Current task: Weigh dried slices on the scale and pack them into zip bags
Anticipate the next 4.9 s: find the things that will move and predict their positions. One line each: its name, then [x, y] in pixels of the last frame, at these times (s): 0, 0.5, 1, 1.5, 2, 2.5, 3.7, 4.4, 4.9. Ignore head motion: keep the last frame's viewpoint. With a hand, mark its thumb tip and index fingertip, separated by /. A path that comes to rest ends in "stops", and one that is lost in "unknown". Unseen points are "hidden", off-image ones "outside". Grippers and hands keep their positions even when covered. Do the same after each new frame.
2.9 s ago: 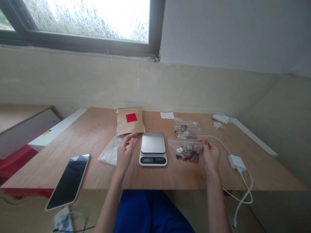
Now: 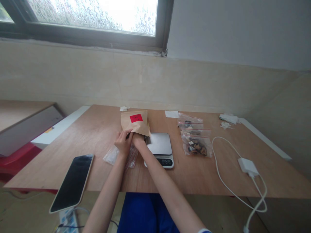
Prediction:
handful of dried slices: hidden hidden hidden [138, 139] [152, 140] [159, 142] [159, 144] stops

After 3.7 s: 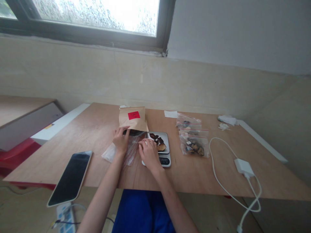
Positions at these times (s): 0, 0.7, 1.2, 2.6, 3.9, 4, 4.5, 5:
right hand: [141, 145]/[140, 143] [145, 144]/[144, 141] [150, 146]/[150, 147] [135, 155]/[131, 152] [130, 143]/[127, 134] [131, 138]/[128, 130] unknown

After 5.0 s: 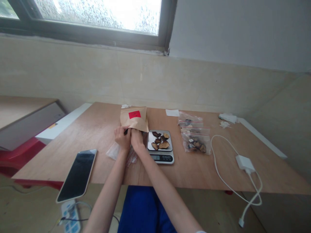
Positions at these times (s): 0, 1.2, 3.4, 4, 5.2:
right hand: [133, 132]/[130, 132] [150, 135]/[144, 131] [176, 138]/[173, 139] [176, 148]/[175, 141] [142, 146]/[140, 139]

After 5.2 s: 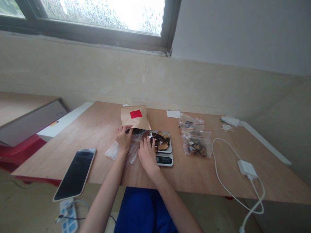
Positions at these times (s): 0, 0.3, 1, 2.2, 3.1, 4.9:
left hand: [131, 127]/[131, 126] [131, 127]/[131, 126] [131, 127]/[130, 126] [126, 124]/[126, 126] [132, 129]/[130, 120] [125, 126]/[126, 126]
right hand: [141, 147]/[139, 140] [138, 150]/[136, 147] [153, 155]/[150, 148] [182, 148]/[180, 151] [170, 149]/[172, 157] unknown

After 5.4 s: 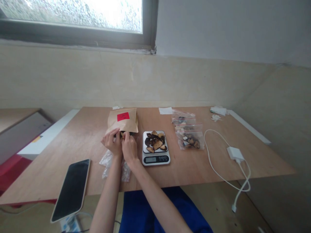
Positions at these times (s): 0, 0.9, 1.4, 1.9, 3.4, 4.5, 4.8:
small bunch of dried slices: [123, 135] [157, 142] stops
dark-edged pale dried slice: hidden hidden [174, 154] [165, 149] [171, 149] stops
right hand: [123, 138]/[122, 137] [159, 142]/[154, 139] [174, 146]/[173, 152] [161, 149]/[164, 146] [166, 146]/[167, 144] [131, 165]/[125, 159] [127, 168]/[123, 167]

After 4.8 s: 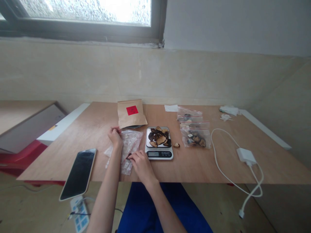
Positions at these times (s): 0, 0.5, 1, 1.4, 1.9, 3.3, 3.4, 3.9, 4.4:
dark round dried slice: [129, 156] [152, 151] [168, 141] [158, 140] [152, 135] hidden hidden hidden hidden
left hand: [117, 131]/[118, 128] [117, 131]/[118, 128] [118, 131]/[119, 128] [118, 131]/[119, 128] [118, 130]/[120, 128] [129, 153]/[127, 150] [129, 153]/[128, 151] [137, 158]/[138, 150] [136, 158]/[138, 151]
right hand: [130, 159]/[126, 159] [149, 151]/[147, 153] [169, 142]/[168, 141] [160, 140]/[157, 139] [155, 132]/[150, 132] [130, 169]/[124, 171] [131, 168]/[125, 171] [142, 150]/[138, 149] [138, 154]/[135, 155]

